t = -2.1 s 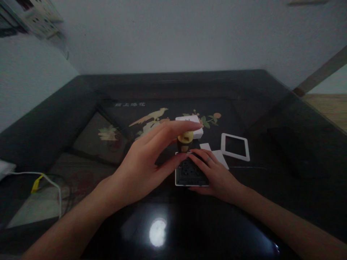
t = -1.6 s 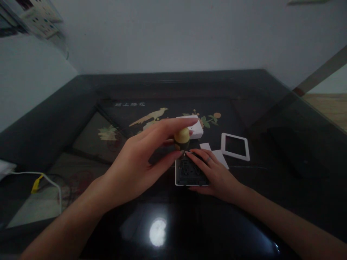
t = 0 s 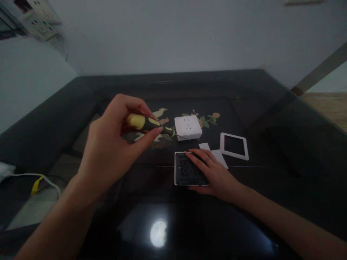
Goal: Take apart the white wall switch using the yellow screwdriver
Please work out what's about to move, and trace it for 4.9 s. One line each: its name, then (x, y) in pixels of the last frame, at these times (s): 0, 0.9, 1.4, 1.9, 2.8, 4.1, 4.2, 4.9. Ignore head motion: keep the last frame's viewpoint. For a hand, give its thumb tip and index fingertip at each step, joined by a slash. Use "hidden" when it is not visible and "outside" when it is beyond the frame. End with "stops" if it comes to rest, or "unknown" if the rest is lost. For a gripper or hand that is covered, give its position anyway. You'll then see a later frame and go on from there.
yellow and black screwdriver: (152, 125) (172, 145) (175, 145) (169, 150) stops
dark gray switch module: (190, 170) (190, 170) (190, 170) (191, 172) (191, 171) (197, 148) (197, 149) (200, 155)
left hand: (160, 131)/(152, 114) (165, 147)/(170, 143) (169, 147)/(172, 140) (181, 191)/(188, 153) (179, 186)/(190, 156) (183, 152)/(190, 141) (184, 152)/(191, 141) (184, 155)/(196, 146)
right hand: (190, 186)/(185, 154) (189, 186)/(187, 149) (189, 198)/(188, 151) (191, 185)/(187, 160) (198, 178)/(187, 167) (207, 150)/(198, 146) (208, 151)/(198, 146) (212, 161)/(199, 151)

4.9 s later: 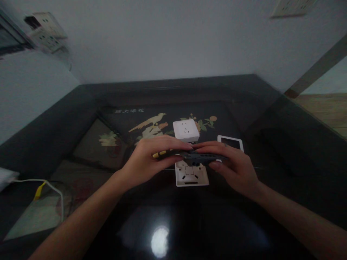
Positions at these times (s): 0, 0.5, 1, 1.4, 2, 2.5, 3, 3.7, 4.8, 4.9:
dark gray switch module: (196, 157) (192, 157) (188, 154) (185, 149) (187, 151) (185, 149) (191, 158) (168, 151) (220, 226) (223, 224)
left hand: (181, 157)/(192, 148) (177, 145)/(180, 137) (185, 158)/(185, 154) (183, 151)/(183, 149) (182, 150)/(183, 150) (180, 145)/(183, 147) (185, 150)/(188, 154) (165, 143)/(164, 147) (210, 235)/(211, 217) (211, 225)/(212, 213)
right hand: (207, 161)/(195, 153) (200, 154)/(191, 154) (197, 154)/(190, 148) (196, 159)/(191, 145) (195, 157)/(191, 153) (200, 165)/(194, 163) (199, 165)/(196, 168) (202, 150)/(198, 147) (198, 180)/(198, 188) (199, 182)/(199, 188)

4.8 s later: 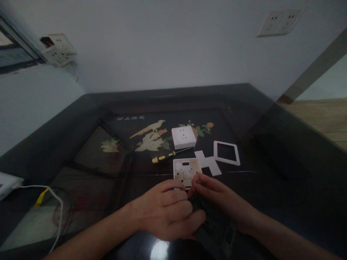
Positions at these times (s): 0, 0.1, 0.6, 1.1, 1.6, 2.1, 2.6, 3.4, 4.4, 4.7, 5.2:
dark gray switch module: (213, 224) (215, 222) (210, 203) (189, 195) (146, 147) (146, 150) (166, 160) (170, 180) (176, 196) (172, 190) (171, 192)
white rocker cover: (214, 166) (214, 166) (214, 166) (214, 166) (214, 166) (214, 166) (214, 166) (193, 176) (182, 188) (180, 185) (178, 186)
left hand: (203, 232)/(204, 216) (203, 222)/(205, 212) (162, 167)/(169, 168) (163, 163)/(167, 161) (139, 146)/(140, 142) (138, 147)/(141, 143) (170, 183)/(158, 143) (179, 204)/(170, 155) (190, 228)/(175, 167) (187, 220)/(171, 166) (186, 222)/(170, 169)
right hand: (193, 183)/(194, 190) (194, 184)/(195, 190) (199, 170)/(201, 177) (184, 166)/(186, 170) (167, 142)/(166, 145) (159, 166)/(158, 168) (217, 172)/(207, 154) (199, 195)/(195, 167) (190, 212)/(183, 179) (187, 228)/(180, 179) (191, 213)/(179, 184)

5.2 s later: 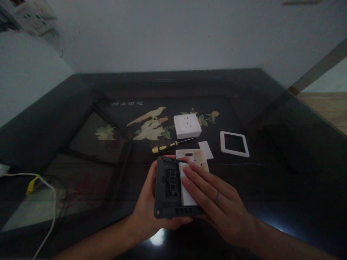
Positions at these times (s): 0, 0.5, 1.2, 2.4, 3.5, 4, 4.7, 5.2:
dark gray switch module: (176, 188) (170, 177) (176, 180) (190, 210) (197, 224) (193, 216) (187, 201) (181, 188)
white rocker cover: (188, 185) (184, 176) (189, 183) hidden hidden hidden hidden hidden
white rocker cover: (206, 149) (206, 149) (218, 144) (201, 205) (210, 221) (203, 214) (199, 193) (200, 182)
left hand: (194, 223)/(174, 162) (192, 201)/(175, 148) (184, 211)/(180, 151) (201, 254)/(192, 170) outside/(207, 186) (197, 256)/(199, 179) (200, 240)/(186, 166) (193, 217)/(176, 156)
right hand: (198, 213)/(186, 180) (216, 156)/(210, 136) (214, 153)/(214, 136) (204, 227)/(194, 182) (205, 246)/(185, 179) (202, 226)/(187, 170) (197, 217)/(201, 171) (199, 205)/(198, 171)

